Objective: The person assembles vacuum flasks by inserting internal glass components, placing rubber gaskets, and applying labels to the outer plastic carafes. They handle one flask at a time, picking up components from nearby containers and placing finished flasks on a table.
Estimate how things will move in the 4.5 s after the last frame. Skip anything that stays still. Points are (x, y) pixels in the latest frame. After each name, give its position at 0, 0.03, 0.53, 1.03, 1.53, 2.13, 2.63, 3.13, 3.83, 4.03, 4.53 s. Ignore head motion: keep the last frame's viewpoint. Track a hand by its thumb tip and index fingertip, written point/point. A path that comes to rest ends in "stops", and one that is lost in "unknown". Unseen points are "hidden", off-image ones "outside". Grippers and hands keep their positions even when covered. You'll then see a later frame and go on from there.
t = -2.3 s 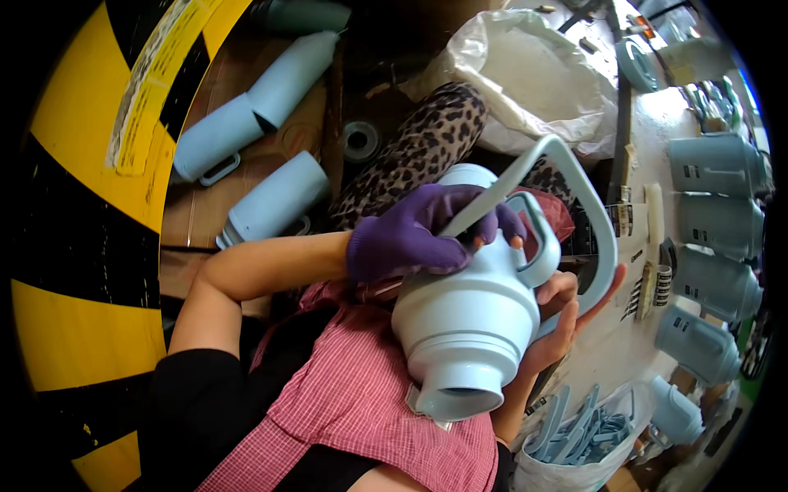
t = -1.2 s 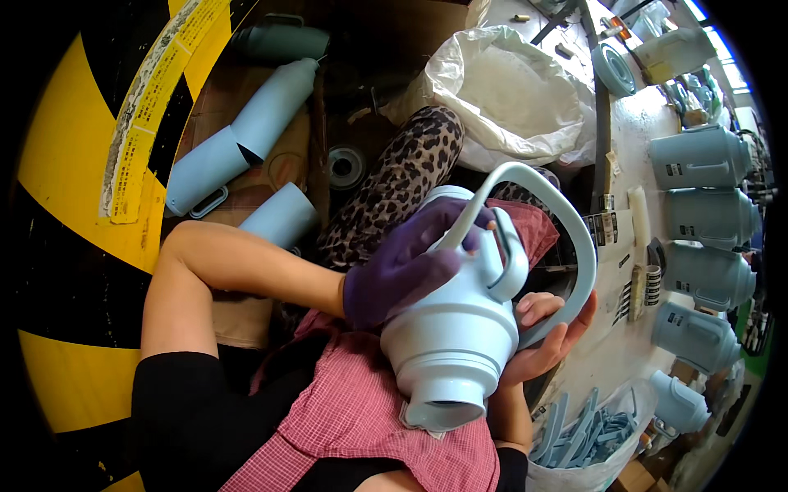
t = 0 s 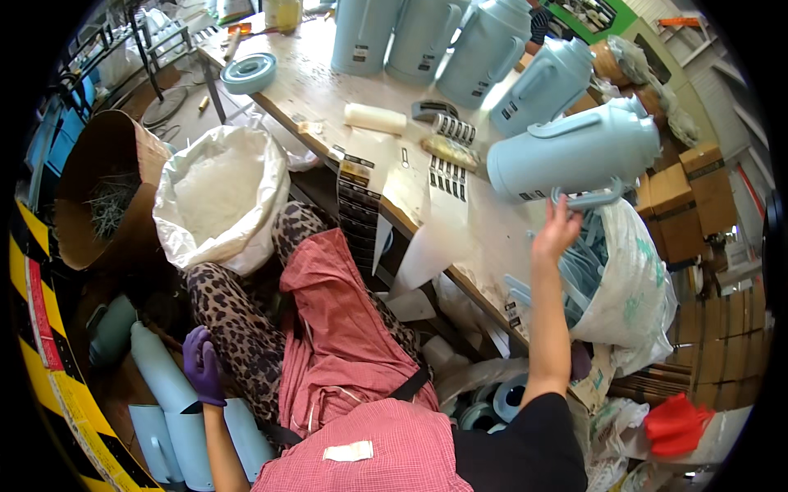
light blue flask shell: (573, 154) (571, 158) (568, 100) (540, 92) stops
light blue flask shell: (250, 437) (250, 437) (250, 437) (255, 446) (146, 298) (231, 404) (233, 398) (44, 219) (174, 345) (236, 313) (221, 337)
translucent white rubber gasket: hidden hidden hidden hidden hidden hidden hidden hidden hidden (241, 193) (206, 265)
left hand: (207, 346)/(205, 335) (207, 345)/(206, 334) (197, 377)/(193, 366) (245, 413)/(244, 406) (152, 417)/(116, 431) (284, 414)/(230, 338) (291, 421)/(224, 343) unknown
right hand: (564, 196)/(567, 191) (561, 195)/(564, 191) (538, 126)/(548, 115) (382, 163)/(374, 153) (236, 263)/(235, 266) (286, 427)/(247, 381) (275, 435)/(277, 383) (218, 249)/(220, 246) (249, 204)/(249, 203) (242, 196)/(242, 198) (212, 253)/(197, 248)

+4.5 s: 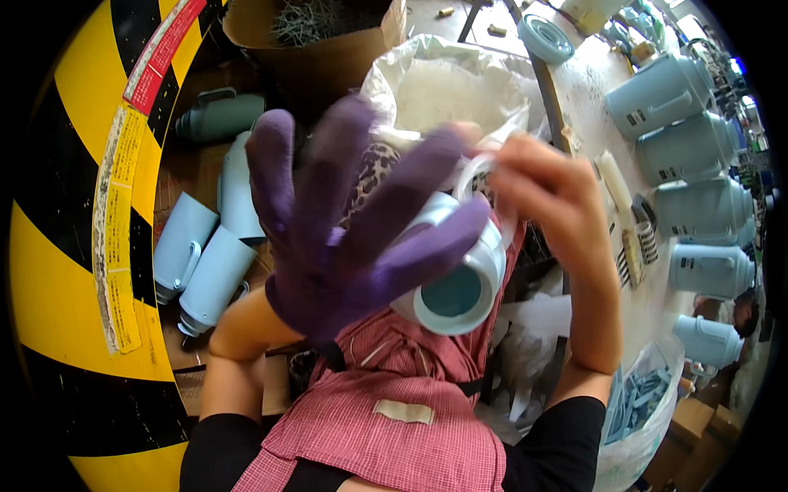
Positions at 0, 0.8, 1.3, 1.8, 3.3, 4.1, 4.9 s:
light blue flask shell: (453, 271) (447, 266) (443, 265) (435, 274) (419, 235) stops
translucent white rubber gasket: (474, 178) (444, 271) (445, 271) (437, 287) hidden hidden hidden
black and white barcode label: hidden hidden hidden hidden hidden (450, 328) (423, 307)
left hand: (424, 238)/(440, 221) (445, 308)/(431, 252) (431, 279)/(426, 256) (439, 320)/(427, 293) (365, 204)/(374, 186) (401, 322)/(403, 282) (413, 336)/(426, 318)
right hand: (497, 179)/(476, 154) (464, 318)/(470, 299) (455, 286)/(461, 277) (448, 320)/(454, 304) (588, 221)/(590, 218) (464, 323)/(476, 299) (443, 306)/(463, 287)

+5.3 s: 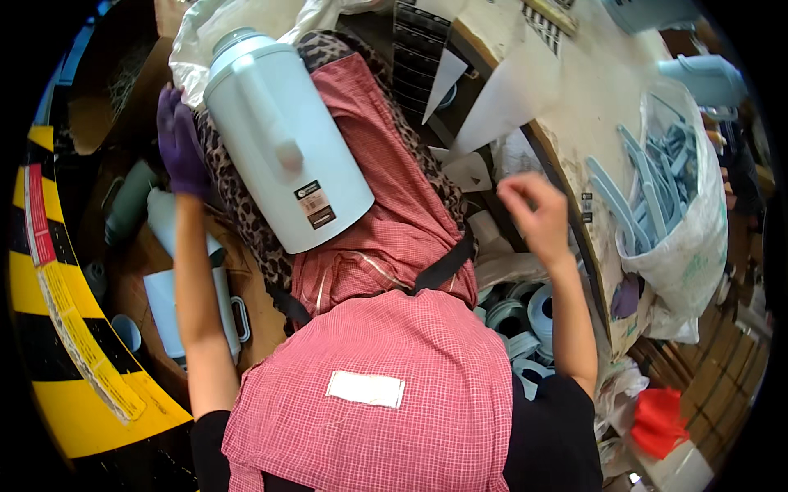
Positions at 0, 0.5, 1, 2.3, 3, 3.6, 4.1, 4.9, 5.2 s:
light blue flask shell: (287, 141) (257, 166) (279, 130) (296, 149) (250, 142) (266, 143) (275, 146) (292, 158) (270, 153)
narrow black brand sticker: hidden hidden hidden hidden (273, 130) (258, 103) (262, 104) (231, 107) (211, 107)
strip of brand stickers: (539, 31) (533, 41) (533, 46) (527, 45) (537, 46) stops
left hand: (177, 109)/(175, 87) (150, 86)/(151, 100) (527, 98)/(549, 73) (207, 67)/(208, 57) (248, 146)/(252, 139) (241, 115)/(231, 123) (243, 120)/(231, 128) (216, 110)/(211, 85) (206, 36)/(213, 29)
right hand: (507, 193)/(507, 187) (518, 99)/(514, 79) (538, 23)/(542, 4) (515, 51)/(516, 45) (287, 119)/(290, 108) (264, 96)/(277, 88) (272, 97)/(280, 79) (519, 228)/(515, 232) (528, 300)/(538, 288)

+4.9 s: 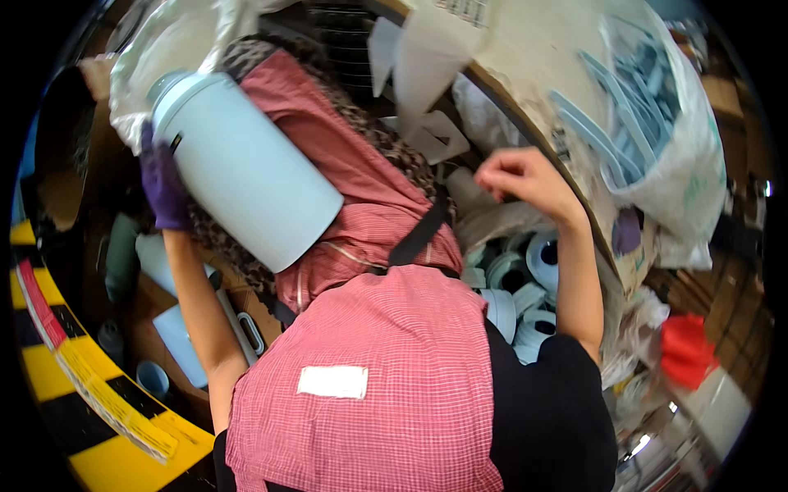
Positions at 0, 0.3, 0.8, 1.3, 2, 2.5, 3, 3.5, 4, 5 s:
light blue flask shell: (246, 170) (229, 169) (199, 178) (243, 146) (199, 170) (176, 248) (185, 203) (169, 213) (200, 295) (178, 293)
light blue arched carry handle: hidden hidden hidden hidden hidden hidden hidden (608, 37) hidden (92, 124)
narrow black brand sticker: (175, 143) (161, 147) (118, 190) (176, 253) hidden hidden hidden hidden hidden hidden
round light blue base cap: hidden (565, 261) (556, 272) (526, 132) (397, 7) (318, 226) (321, 200) (307, 185) hidden hidden
left hand: (162, 151)/(150, 129) (133, 86)/(140, 75) (116, 132)/(122, 110) (171, 225)/(150, 211) (122, 302)/(109, 274) (84, 341)/(52, 290) (54, 277)/(61, 194) (98, 293)/(39, 253) (296, 343)/(144, 357) (297, 351)/(171, 341)
right hand: (489, 180)/(486, 185) (524, 249)/(532, 235) (578, 257)/(574, 240) (611, 117)/(563, 77) (425, 62)/(402, 37) (590, 128)/(580, 109) (687, 124)/(688, 117) (645, 81)/(655, 77) outside (164, 57)/(167, 21)

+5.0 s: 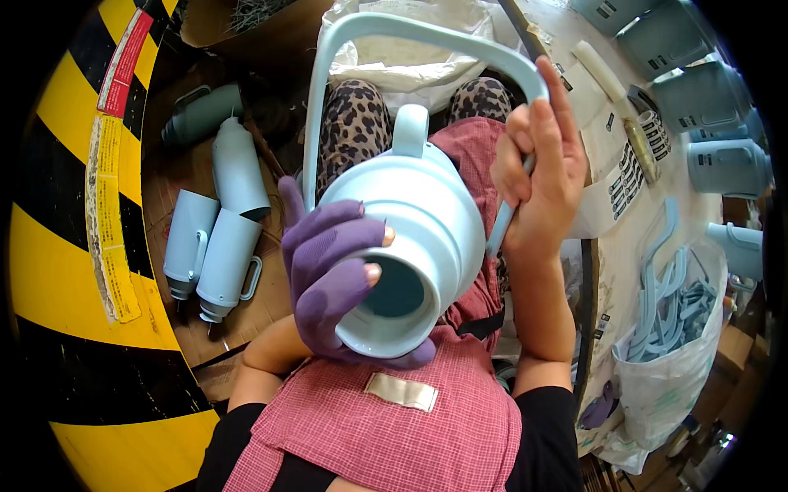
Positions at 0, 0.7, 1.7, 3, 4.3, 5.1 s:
light blue flask shell: (396, 240) (379, 236) (395, 256) (745, 183) (726, 185) (726, 185)
light blue flask shell: (239, 169) (239, 169) (239, 169) (239, 169) (457, 168) (428, 205)
light blue arched carry handle: (425, 32) (423, 57) (353, 94) (757, 266) (733, 218) (733, 218)
round light blue base cap: hidden hidden (349, 157) (667, 166) hidden hidden
left hand: (442, 353)/(371, 273) (396, 424)/(367, 323) (370, 212)/(375, 191) (267, 173)/(269, 163) (336, 221)/(359, 209) (435, 211)/(448, 24)
right hand: (548, 107)/(540, 66) (549, 134)/(544, 92) (512, 181)/(535, 119) (737, 249)/(743, 245) (626, 108)/outside (442, 190)/(440, 129)

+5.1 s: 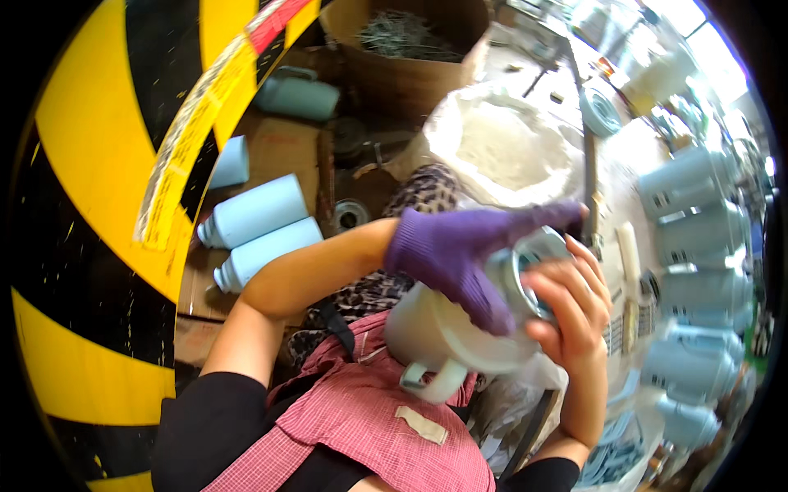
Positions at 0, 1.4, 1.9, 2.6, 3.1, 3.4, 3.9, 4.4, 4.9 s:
light blue flask shell: (474, 314) outside (421, 236) (484, 262) (480, 277) (489, 280) (474, 280) (450, 262) (455, 262)
translucent white rubber gasket: hidden hidden hidden (466, 290) (484, 282) (495, 281) (487, 281) hidden hidden
left hand: (492, 328)/(567, 207) outside (404, 243)/(389, 203) (469, 291)/(479, 276) (478, 327)/(477, 257) (485, 319)/(480, 258) (477, 326)/(466, 297) (501, 162)/(489, 172) (453, 161)/(455, 148)
right hand: (514, 322)/(526, 279) (571, 165)/(568, 151) (486, 174)/(489, 172) (502, 261)/(496, 214) (493, 283)/(498, 255) (491, 307)/(498, 299) (483, 316)/(484, 302) (587, 259)/(598, 259) (596, 262)/(600, 260)

